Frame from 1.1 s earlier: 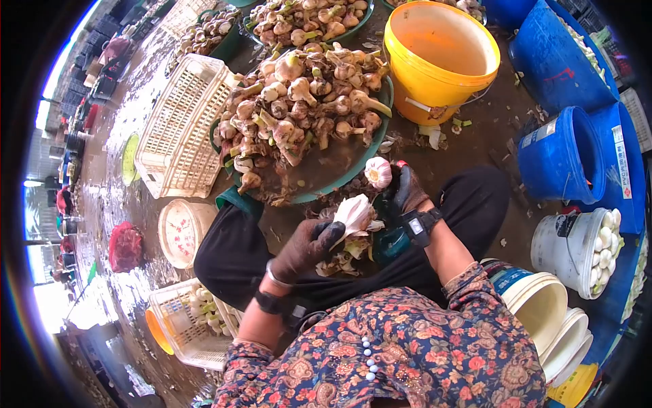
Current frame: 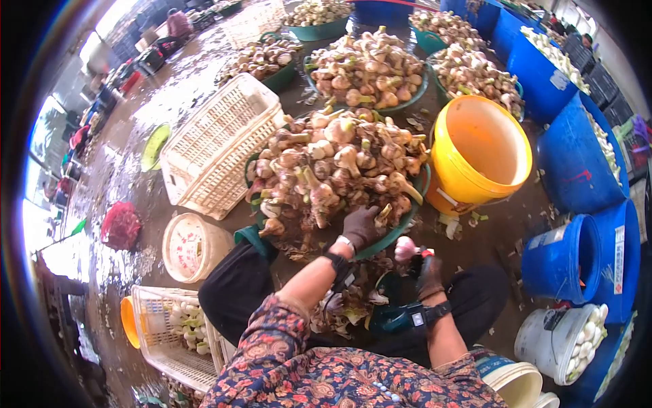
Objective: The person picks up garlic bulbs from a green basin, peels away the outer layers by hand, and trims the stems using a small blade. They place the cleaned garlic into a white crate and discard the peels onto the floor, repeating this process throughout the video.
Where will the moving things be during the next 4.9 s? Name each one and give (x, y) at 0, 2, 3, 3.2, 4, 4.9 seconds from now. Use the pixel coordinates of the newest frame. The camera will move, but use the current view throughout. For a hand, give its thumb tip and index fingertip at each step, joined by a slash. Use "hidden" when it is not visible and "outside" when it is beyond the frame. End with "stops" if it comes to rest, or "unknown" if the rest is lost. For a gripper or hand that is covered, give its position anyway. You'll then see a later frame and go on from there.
small blade with red grip: (427, 253) (370, 300) (385, 275) (387, 275) (388, 244) (377, 271)
small garlic bulb: (381, 219) (369, 276) (370, 268) (368, 270) (205, 151) hidden
left hand: (382, 227)/(378, 213) (353, 277)/(359, 275) (367, 279)/(363, 281) (361, 278)/(359, 280) (246, 202)/(259, 187) (367, 292)/(359, 261)
right hand: (423, 244)/(409, 245) (370, 291)/(369, 274) (382, 263)/(383, 272) (382, 264)/(380, 273) (382, 236)/(385, 233) (372, 263)/(373, 270)

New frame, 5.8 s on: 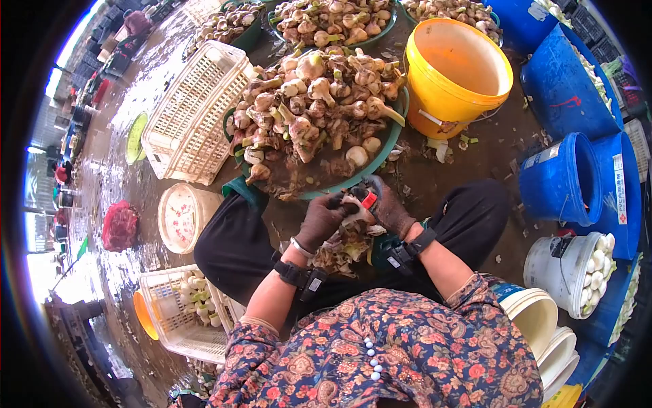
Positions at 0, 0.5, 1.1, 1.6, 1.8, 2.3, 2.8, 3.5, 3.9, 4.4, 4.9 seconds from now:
small blade with red grip: (368, 201) (361, 211) (393, 177) (411, 159) (380, 175) (372, 192) (382, 185) (374, 188) (360, 208) (356, 238) (382, 193)
garlic bulb with short stem: (354, 205) (343, 200) (368, 186) hidden hidden hidden hidden hidden hidden hidden hidden
large garlic bulb with green stem: (357, 156) (357, 156) (357, 156) (356, 150) (350, 171) (353, 196) (369, 199) (362, 212) (352, 208) (341, 203) (339, 195)
left hand: (354, 210)/(354, 203) (326, 191)/(334, 189) (337, 222)/(327, 211) (368, 158)/(350, 160) (360, 179)/(352, 171) (362, 207)/(347, 183) (361, 202)/(347, 175) (354, 214)/(352, 200) (346, 203)/(348, 202) (323, 204)/(324, 196) (319, 207)/(321, 197)
right hand: (357, 197)/(362, 186) (355, 202)/(353, 192) (387, 170)/(379, 177) (410, 144)/(392, 162) (374, 165)/(375, 181) (366, 185)/(368, 193) (363, 194)/(362, 187) (358, 188)/(353, 202) (350, 203)/(356, 194) (344, 234)/(333, 209) (365, 182)/(355, 170)

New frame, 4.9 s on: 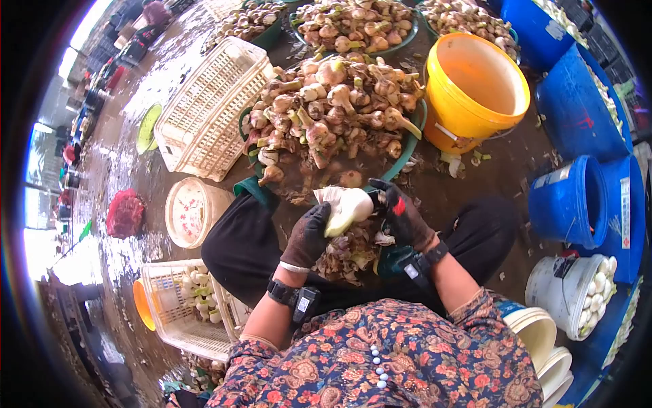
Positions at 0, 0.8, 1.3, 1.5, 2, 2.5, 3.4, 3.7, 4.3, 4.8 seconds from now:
small blade with red grip: (397, 206) (407, 193) (444, 135) (401, 191) hidden hidden hidden hidden (410, 193) (480, 143)
large garlic bulb with green stem: (356, 205) (390, 200) (448, 36) hidden hidden hidden hidden hidden hidden hidden
round garlic bulb: (350, 178) (350, 178) (356, 191) (358, 197) (365, 212) (351, 189) (364, 215) (356, 216) (390, 194) (466, 85)
left hand: (334, 215)/(336, 205) (291, 230)/(296, 224) (358, 175)/(351, 177) (362, 182)/(354, 183) (355, 240)/(350, 212) (352, 226)/(346, 204) (328, 212)/(342, 215) (330, 207)/(335, 220) (285, 216)/(295, 202) (351, 176)/(334, 174)
right hand: (381, 194)/(372, 180) (393, 191)/(381, 191) (442, 137)/(412, 141) (395, 182)/(381, 195) (358, 207)/(358, 220) (338, 223)/(339, 226) (359, 212)/(347, 208) (350, 243)/(345, 217) (392, 197)/(384, 190) (462, 133)/(433, 133)

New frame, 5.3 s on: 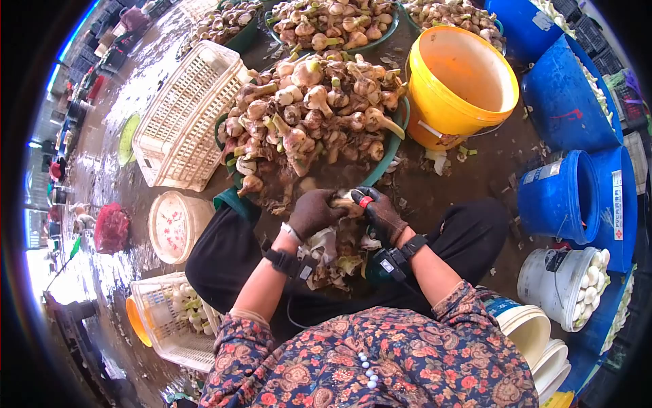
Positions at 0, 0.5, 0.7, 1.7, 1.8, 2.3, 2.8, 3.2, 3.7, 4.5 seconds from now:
small blade with red grip: (364, 201) (360, 216) (369, 218) (364, 224) (367, 230) (375, 213) (383, 201) (400, 190) (359, 208) hidden
garlic bulb with pale stem: (345, 202) (339, 225) (338, 221) (349, 230) (345, 225) (349, 223) (358, 205) (437, 21) hidden hidden
brownish garlic bulb: (308, 185) (308, 185) (308, 185) (308, 185) (308, 185) (308, 185) (308, 185) (319, 194) (335, 208) (344, 215)
left hand: (347, 211)/(334, 199) (345, 238)/(340, 213) (340, 235)/(338, 212) (347, 233)/(346, 220) (338, 226)/(339, 216) (316, 221)/(326, 220) (327, 228)/(326, 213) (328, 184)/(323, 175) (345, 222)/(336, 195) (352, 232)/(345, 209)
right hand: (357, 194)/(354, 191) (351, 209)/(355, 214) (357, 209)/(354, 221) (353, 217)/(345, 223) (352, 225)/(345, 217) (365, 207)/(358, 209) (382, 193)/(368, 197) (396, 173)/(378, 184) (348, 201)/(339, 208) (350, 213)/(339, 212)

